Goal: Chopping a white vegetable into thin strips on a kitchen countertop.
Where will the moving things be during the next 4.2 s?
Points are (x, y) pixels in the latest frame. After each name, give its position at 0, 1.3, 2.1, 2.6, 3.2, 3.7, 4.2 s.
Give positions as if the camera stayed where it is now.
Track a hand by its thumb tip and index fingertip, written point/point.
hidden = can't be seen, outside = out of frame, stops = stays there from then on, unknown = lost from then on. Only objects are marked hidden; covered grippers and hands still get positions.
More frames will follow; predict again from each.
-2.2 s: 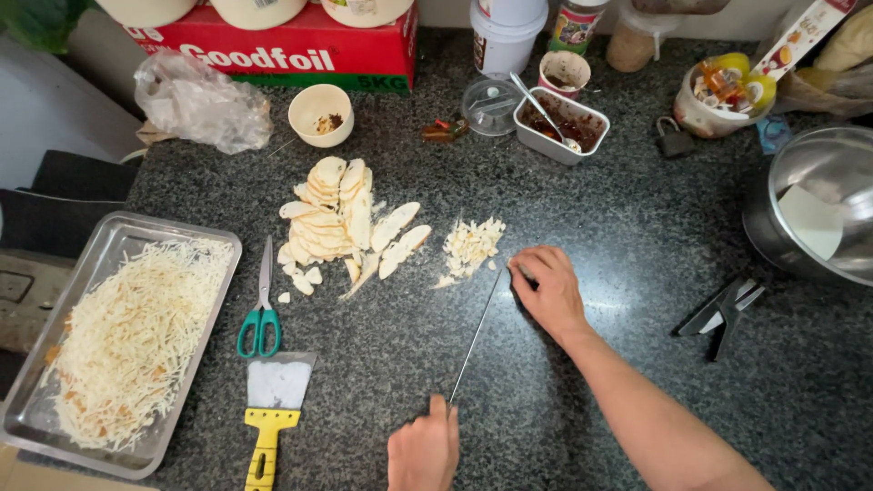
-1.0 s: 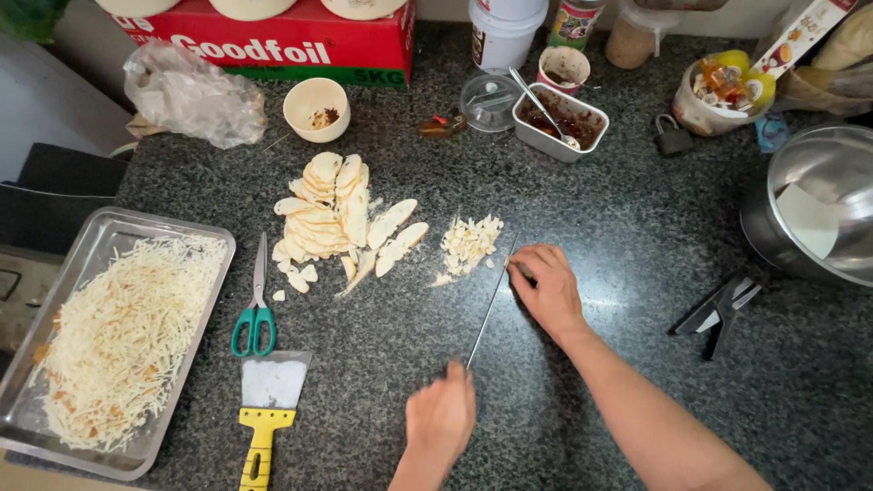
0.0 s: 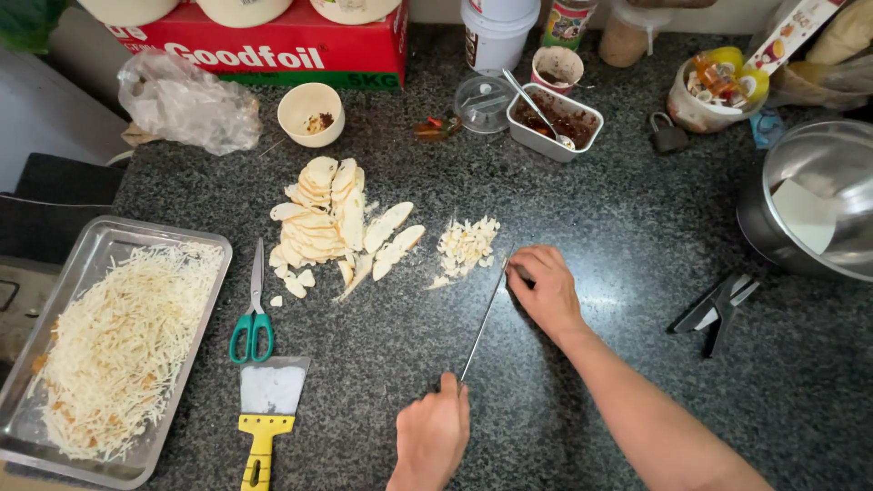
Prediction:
left hand: (462, 393)/(447, 390) (460, 394)/(445, 392) (455, 394)/(442, 393) (456, 403)/(444, 399) (469, 390)/(452, 383) (473, 392)/(458, 394) (458, 416)/(444, 417)

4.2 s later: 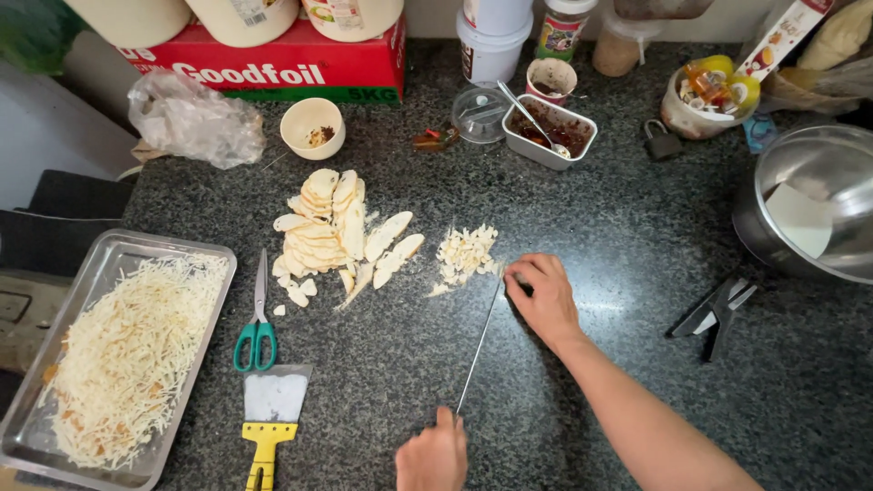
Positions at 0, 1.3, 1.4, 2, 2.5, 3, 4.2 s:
steel kitchen knife: (477, 352) (475, 354) (474, 347) (486, 339) (486, 334) (485, 337) (475, 352)
left hand: (456, 426)/(442, 427) (454, 427)/(439, 428) (457, 417)/(443, 419) (467, 410)/(454, 406) (468, 406)/(455, 405) (468, 409)/(453, 406) (455, 424)/(441, 424)

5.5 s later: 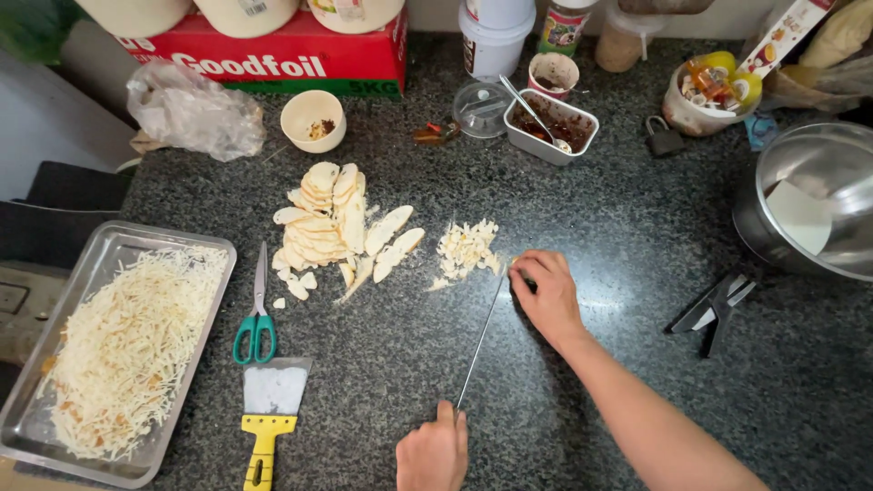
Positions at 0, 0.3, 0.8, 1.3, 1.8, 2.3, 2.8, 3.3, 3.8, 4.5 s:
steel kitchen knife: (479, 345) (490, 326) (498, 312) (479, 344) (493, 328) (501, 303) (480, 347) (494, 329) (491, 338) (498, 320)
left hand: (459, 419)/(444, 421) (474, 395)/(462, 396) (482, 382)/(467, 389) (457, 417)/(442, 416) (475, 398)/(462, 398) (484, 368)/(469, 372) (456, 421)/(444, 423) (476, 399)/(460, 396) (469, 410)/(457, 409) (480, 391)/(467, 396)

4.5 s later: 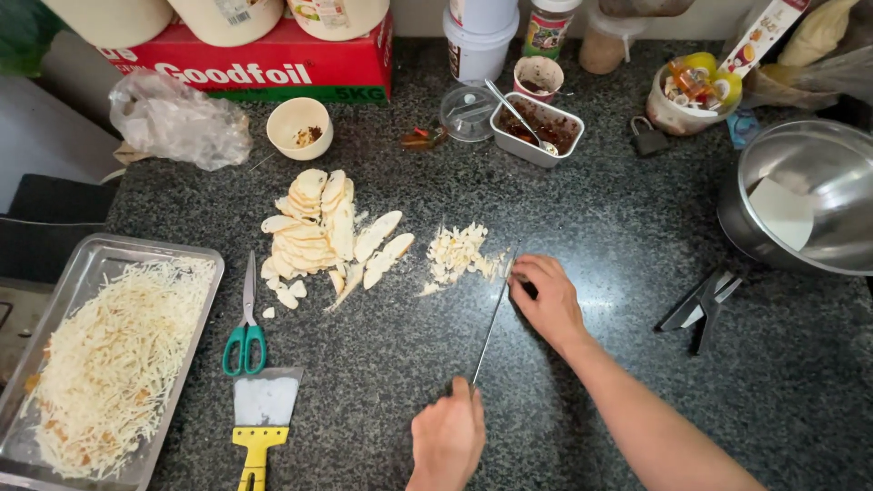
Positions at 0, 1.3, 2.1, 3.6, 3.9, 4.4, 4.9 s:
steel kitchen knife: (491, 325) (485, 339) (499, 311) (493, 324) (496, 323) (488, 343) (478, 344)
left hand: (475, 397)/(461, 402) (466, 411)/(452, 411) (480, 380)/(468, 383) (475, 395)/(461, 398) (476, 400)/(463, 401) (468, 418)/(454, 414) (462, 414)/(446, 417)

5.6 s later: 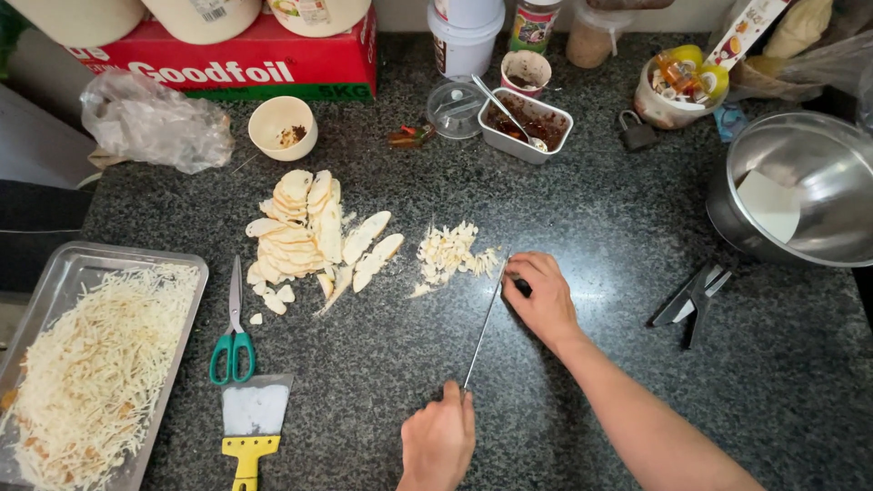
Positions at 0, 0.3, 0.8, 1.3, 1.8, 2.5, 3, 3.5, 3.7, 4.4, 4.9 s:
steel kitchen knife: (483, 331) (492, 310) (489, 313) (482, 333) (484, 327) (488, 316) (487, 322) (487, 333) (490, 320) (485, 326) (470, 342)
left hand: (465, 401)/(452, 403) (477, 381)/(464, 386) (474, 384)/(460, 383) (462, 416)/(450, 416) (466, 399)/(453, 404) (470, 390)/(457, 395) (473, 389)/(458, 379) (472, 406)/(459, 412) (471, 389)/(459, 397) (468, 397)/(456, 402) (455, 413)/(441, 416)

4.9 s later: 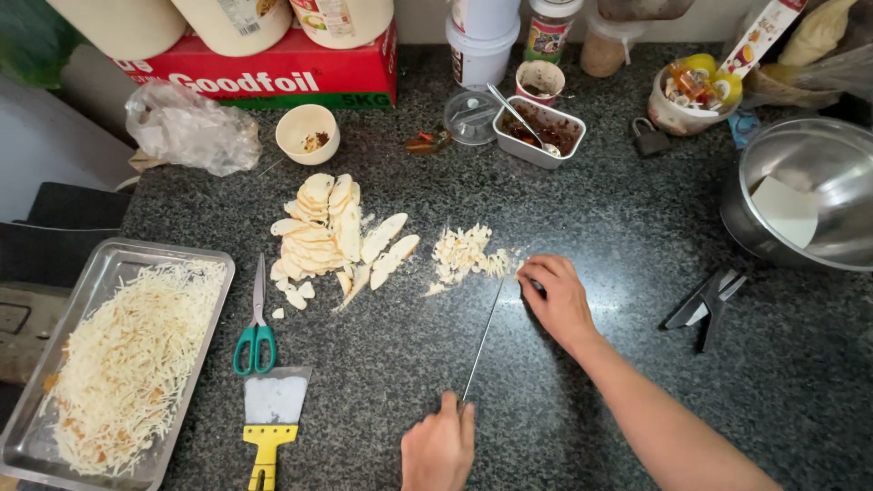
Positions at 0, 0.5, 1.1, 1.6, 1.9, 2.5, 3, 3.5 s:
steel kitchen knife: (483, 341) (500, 321) (502, 325) (502, 326) (505, 310) (495, 335) (500, 326) (497, 336)
left hand: (466, 410)/(452, 413) (482, 390)/(467, 392) (484, 394)/(469, 397) (485, 395)/(471, 400) (491, 376)/(477, 378) (478, 401)/(464, 405) (483, 394)/(468, 399) (479, 406)/(466, 408)

